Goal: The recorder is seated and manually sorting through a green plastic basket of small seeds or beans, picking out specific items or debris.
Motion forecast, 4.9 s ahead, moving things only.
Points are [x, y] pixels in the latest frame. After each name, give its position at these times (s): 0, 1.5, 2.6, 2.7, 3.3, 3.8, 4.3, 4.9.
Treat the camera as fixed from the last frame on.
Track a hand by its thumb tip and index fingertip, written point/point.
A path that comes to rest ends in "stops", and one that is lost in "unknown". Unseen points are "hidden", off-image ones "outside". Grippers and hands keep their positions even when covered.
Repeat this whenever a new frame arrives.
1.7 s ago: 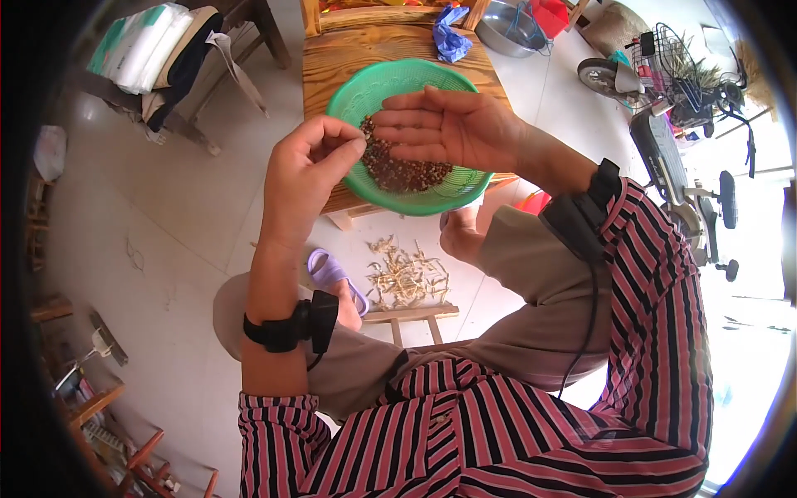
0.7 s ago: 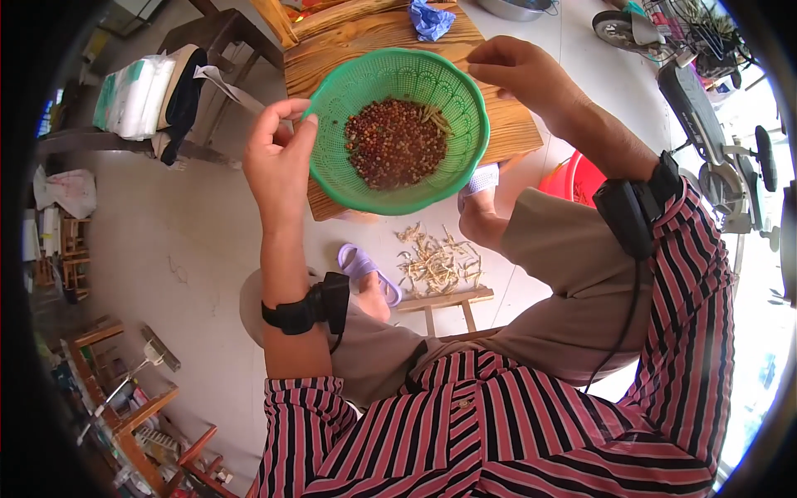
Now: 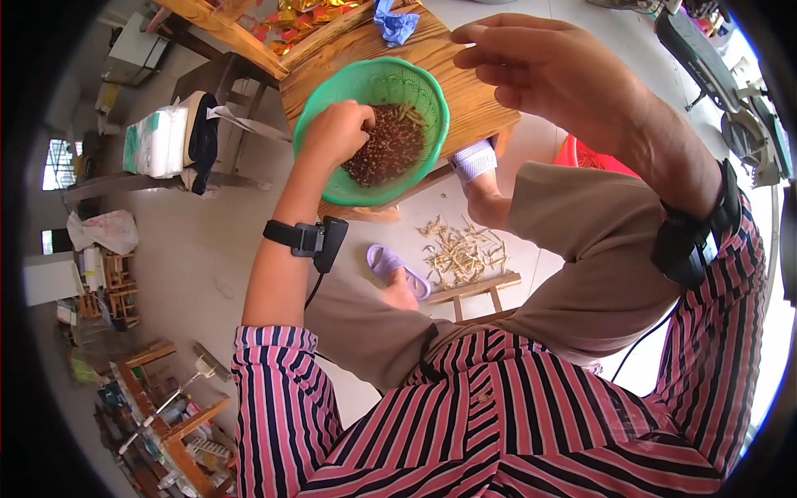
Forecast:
bunch of dried bean pods: [412, 116] [412, 116] [412, 116] [412, 116] [415, 125] [418, 134] stops
left hand: [364, 135]/[367, 124] [339, 154]/[348, 148] [417, 112]/[408, 108] [420, 111]/[411, 108] [420, 123]/[420, 115] [425, 124]/[427, 118] [421, 122]/[421, 115] [421, 121]/[420, 119]
right hand: [478, 25]/[457, 42] [482, 0]/[461, 18] [506, 3]/[483, 20] [507, 4]/[484, 21] [499, 5]/[475, 22] [504, 7]/[485, 22] [508, 7]/[479, 21] [504, 8]/[474, 24]

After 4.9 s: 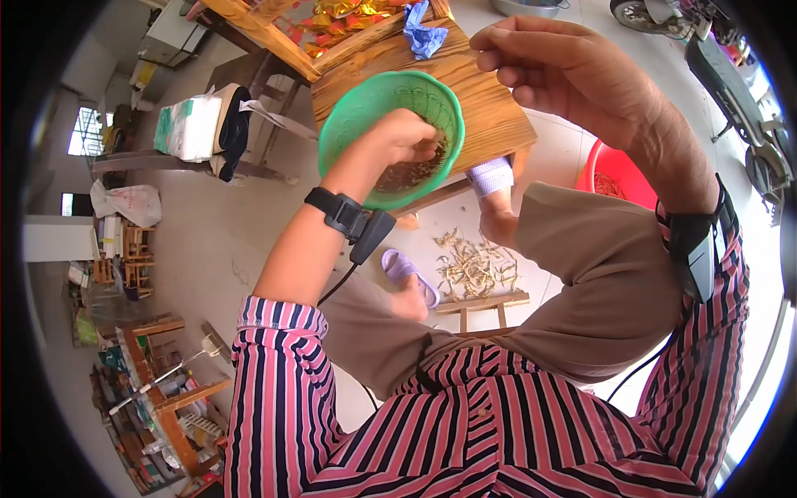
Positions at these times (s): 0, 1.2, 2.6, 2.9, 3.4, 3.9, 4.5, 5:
bunch of dried bean pods: [436, 143] [389, 99] [347, 162] hidden hidden hidden hidden hidden
left hand: [440, 133]/[440, 130] [384, 99]/[387, 98] [342, 125]/[353, 134] [375, 137]/[381, 135] [375, 135]/[378, 134] [386, 135]/[383, 136] [375, 130]/[378, 133] [369, 129]/[377, 135]
right hand: [505, 29]/[479, 44] [475, 63]/[460, 74] [373, 105]/[368, 115] [379, 117]/[378, 121] [379, 124]/[384, 121] [384, 128]/[397, 126] [391, 117]/[393, 121] [389, 116]/[389, 121]

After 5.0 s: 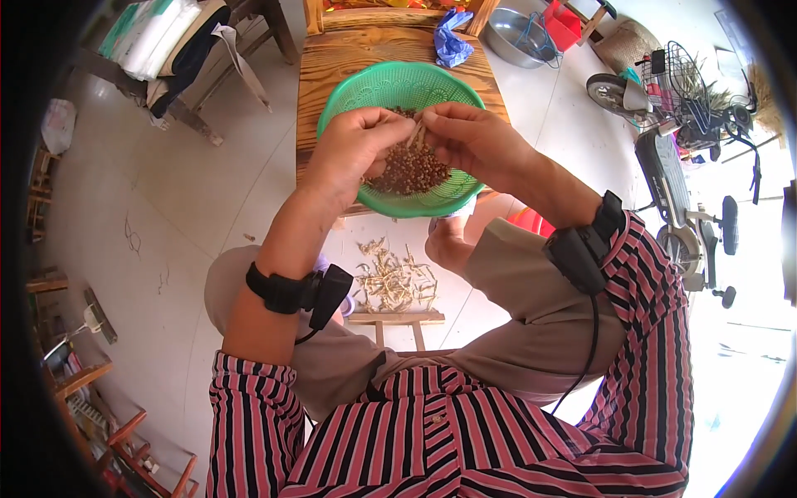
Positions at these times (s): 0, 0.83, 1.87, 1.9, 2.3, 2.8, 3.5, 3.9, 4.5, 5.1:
bunch of dried bean pods: hidden [397, 147] hidden hidden hidden hidden hidden hidden hidden [381, 147]
left hand: [408, 121]/[409, 130] [381, 87]/[425, 123] [410, 124]/[414, 123] [410, 124]/[414, 123] [415, 129]/[415, 129] [406, 125]/[407, 129] [411, 132]/[409, 133] [407, 124]/[406, 131] [409, 116]/[411, 124] [353, 91]/[411, 110]
right hand: [433, 116]/[424, 120] [410, 130]/[414, 136] [428, 127]/[420, 117] [427, 128]/[420, 117] [430, 132]/[419, 128] [422, 129]/[417, 120] [429, 132]/[420, 120] [431, 132]/[426, 130] [433, 120]/[429, 131] [437, 118]/[429, 115]

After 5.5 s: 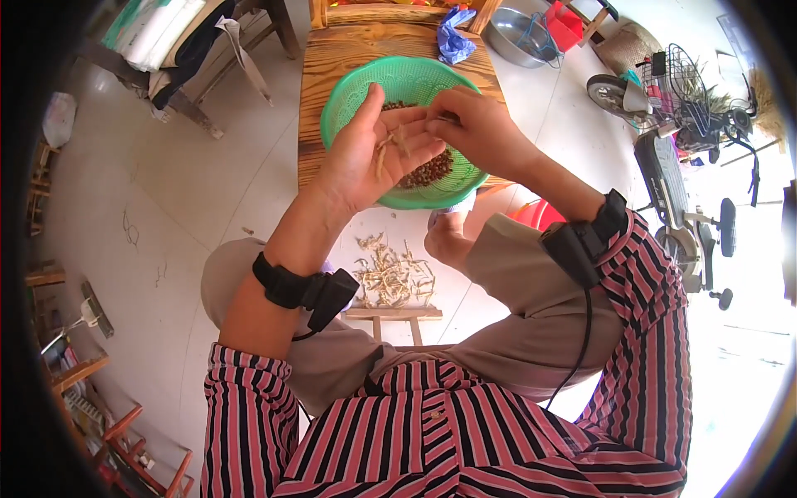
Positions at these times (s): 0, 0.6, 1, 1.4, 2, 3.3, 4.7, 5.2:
left hand: [377, 88]/[429, 113] [422, 123]/[426, 124] [416, 122]/[418, 124] [415, 120]/[417, 125] [416, 121]/[417, 124] [418, 130]/[415, 122] [417, 121]/[426, 118] [422, 121]/[422, 121]
right hand: [435, 126]/[436, 118] [438, 110]/[435, 116] [428, 115]/[428, 119] [428, 116]/[425, 120] [429, 121]/[423, 122] [435, 123]/[427, 124] [436, 116]/[439, 122] [433, 112]/[449, 129]

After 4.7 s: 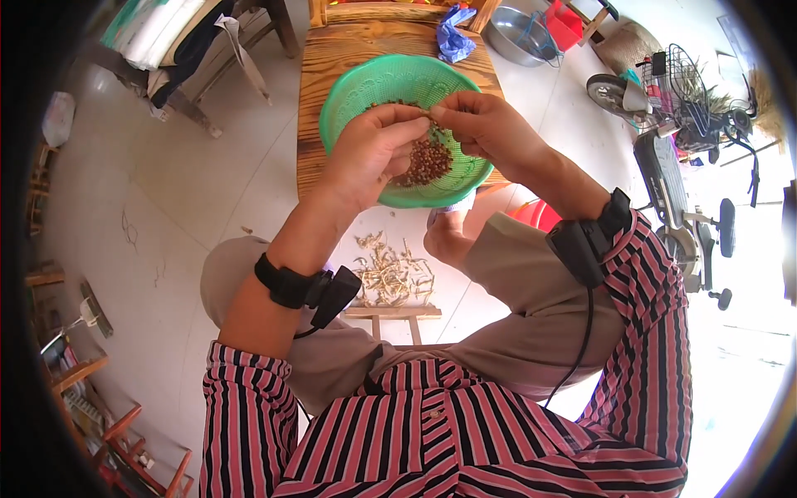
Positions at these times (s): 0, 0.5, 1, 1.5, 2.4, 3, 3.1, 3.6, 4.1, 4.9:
left hand: [417, 118]/[426, 115] [422, 118]/[422, 118] [412, 120]/[414, 124] [415, 111]/[413, 117] [412, 114]/[412, 117] [411, 117]/[412, 121] [412, 118]/[413, 122] [413, 119]/[417, 119] [418, 113]/[425, 115] [362, 83]/[426, 96]
right hand: [435, 113]/[439, 119] [433, 108]/[449, 126] [422, 113]/[436, 130] [430, 104]/[445, 123] [427, 106]/[439, 124] [428, 105]/[434, 125] [428, 104]/[433, 125] [423, 112]/[435, 129] [437, 99]/[425, 124] [424, 135]/[415, 121]

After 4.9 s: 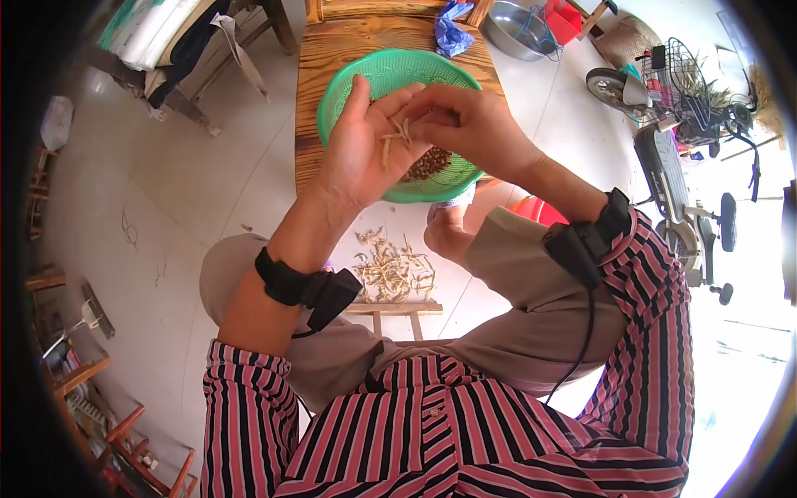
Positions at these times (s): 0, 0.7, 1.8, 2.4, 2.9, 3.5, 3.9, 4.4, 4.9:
bunch of dried bean pods: [395, 137] hidden hidden [364, 138] [396, 115] hidden hidden hidden hidden
dried bean pod: hidden hidden hidden hidden hidden [463, 93] [459, 114] [426, 133] [417, 132]
left hand: [359, 79]/[425, 91] [408, 111]/[419, 122] [401, 98]/[402, 96] [347, 70]/[402, 89] [338, 73]/[410, 75] [362, 90]/[425, 94] [416, 248]/[453, 223] [405, 152]/[411, 140] [404, 131]/[408, 131]
right hand: [422, 130]/[413, 116] [442, 120]/[436, 110] [438, 104]/[429, 110] [438, 90]/[424, 123] [398, 150]/[405, 141] [465, 95]/[458, 100] [462, 115]/[457, 122] [437, 142]/[437, 151] [420, 143]/[423, 153]

